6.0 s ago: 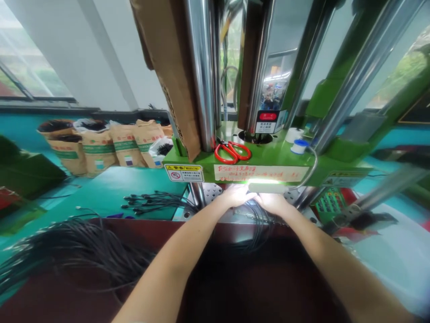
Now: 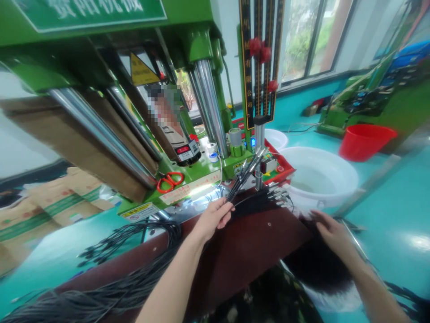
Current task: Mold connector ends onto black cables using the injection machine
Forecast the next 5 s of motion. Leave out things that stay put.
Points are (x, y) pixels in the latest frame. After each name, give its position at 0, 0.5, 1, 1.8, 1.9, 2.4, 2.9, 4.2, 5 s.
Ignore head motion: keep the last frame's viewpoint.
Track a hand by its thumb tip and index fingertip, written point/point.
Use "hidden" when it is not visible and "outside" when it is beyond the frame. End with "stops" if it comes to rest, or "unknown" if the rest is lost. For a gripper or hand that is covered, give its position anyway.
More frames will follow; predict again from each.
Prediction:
bunch of black cables with metal plugs: (230, 196) (248, 209) (242, 201) (252, 206) (255, 205) (260, 203) (275, 203) (259, 284) (254, 272)
left hand: (233, 202)/(233, 210) (245, 216)/(243, 224) (240, 209)/(239, 216) (246, 205)/(243, 212) (250, 207)/(248, 213) (255, 204)/(251, 212) (278, 202)/(279, 210) (267, 230)/(276, 239) (235, 219)/(238, 223)
right hand: (313, 221)/(307, 211) (282, 192)/(276, 178) (270, 207)/(270, 221) (292, 187)/(286, 188) (294, 188)/(288, 190) (298, 194)/(294, 199) (299, 193)/(294, 191) (245, 250)/(228, 228) (244, 203)/(241, 203)

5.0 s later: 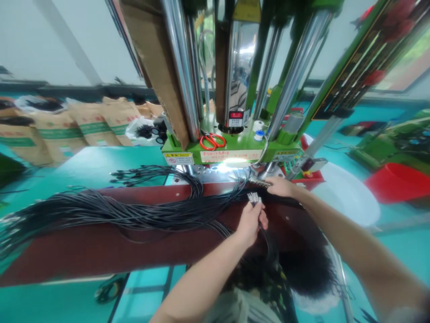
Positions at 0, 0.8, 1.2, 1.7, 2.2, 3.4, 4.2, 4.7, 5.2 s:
bunch of black cables with metal plugs: (269, 251) (272, 256) (270, 256) (267, 259) (267, 259) (265, 258) (265, 260) stops
metal connector jig bar: (261, 184) (273, 195) (278, 193) (274, 196) (272, 195) (269, 196) (266, 200) (267, 202) (265, 204)
left hand: (263, 201)/(262, 206) (287, 214)/(275, 217) (266, 199)/(267, 206) (277, 210)/(273, 217) (277, 211)/(272, 219) (258, 194)/(261, 205) (264, 201)/(263, 212) (253, 195)/(254, 205) (258, 199)/(251, 208)
right hand: (269, 191)/(266, 190) (286, 208)/(278, 203) (289, 207)/(283, 200) (287, 209)/(280, 202) (284, 210)/(278, 202) (284, 211)/(278, 204) (281, 216)/(273, 206) stops

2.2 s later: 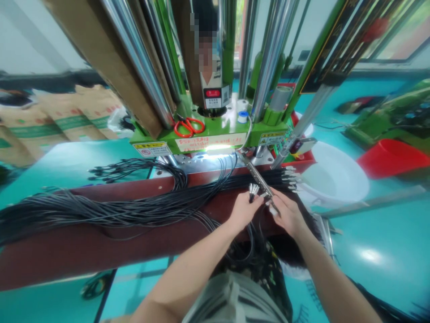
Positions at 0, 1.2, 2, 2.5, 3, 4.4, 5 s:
bunch of black cables with metal plugs: (253, 244) (249, 244) (250, 245) (248, 246) (248, 247) (242, 251) (250, 251)
metal connector jig bar: (259, 180) (256, 182) (253, 186) (253, 188) (252, 190) (253, 194) (271, 196)
left hand: (264, 196)/(259, 204) (243, 181)/(247, 192) (250, 187)/(249, 199) (239, 182)/(240, 192) (243, 186)/(237, 195) (231, 182)/(235, 197) (241, 235)/(237, 231)
right hand: (271, 196)/(266, 187) (270, 197)/(265, 190) (267, 202)/(261, 192) (268, 199)/(262, 192) (267, 202)/(259, 194) (272, 210)/(265, 198) (291, 217)/(281, 206)

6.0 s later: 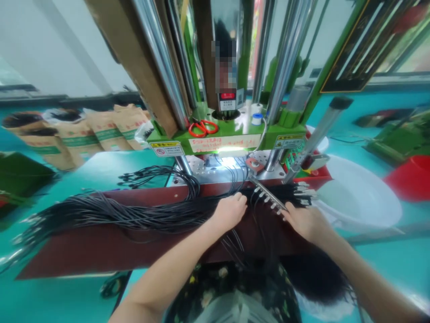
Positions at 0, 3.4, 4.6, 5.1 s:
bunch of black cables with metal plugs: (259, 247) (245, 230) stops
bunch of black cables with metal plugs: (235, 179) (245, 187) (179, 181) (187, 182)
metal connector jig bar: (227, 161) (247, 159) (238, 174) (238, 174)
left hand: (244, 204)/(242, 204) (244, 155)/(246, 157) (118, 166)/(121, 170) (156, 169)/(153, 174)
right hand: (285, 210)/(290, 211) (250, 137)/(248, 139) (270, 181)/(269, 177) unknown

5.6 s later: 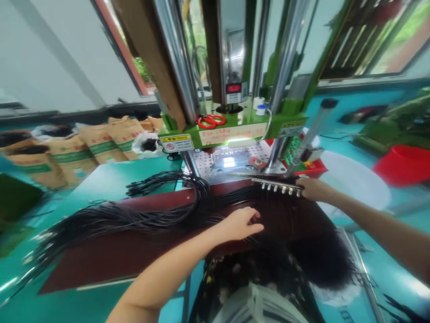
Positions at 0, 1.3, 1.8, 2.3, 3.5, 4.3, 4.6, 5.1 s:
bunch of black cables with metal plugs: (269, 229) (245, 192) (247, 193) (243, 189) (242, 185) (242, 180) stops
metal connector jig bar: (279, 186) hidden (238, 157) (234, 156) hidden hidden hidden hidden
left hand: (263, 227)/(264, 220) (245, 159)/(247, 158) (235, 159)/(235, 159) (221, 164)/(222, 160) (233, 156)/(232, 156) (234, 154)/(234, 152) (237, 159)/(234, 153) (230, 159)/(228, 151)

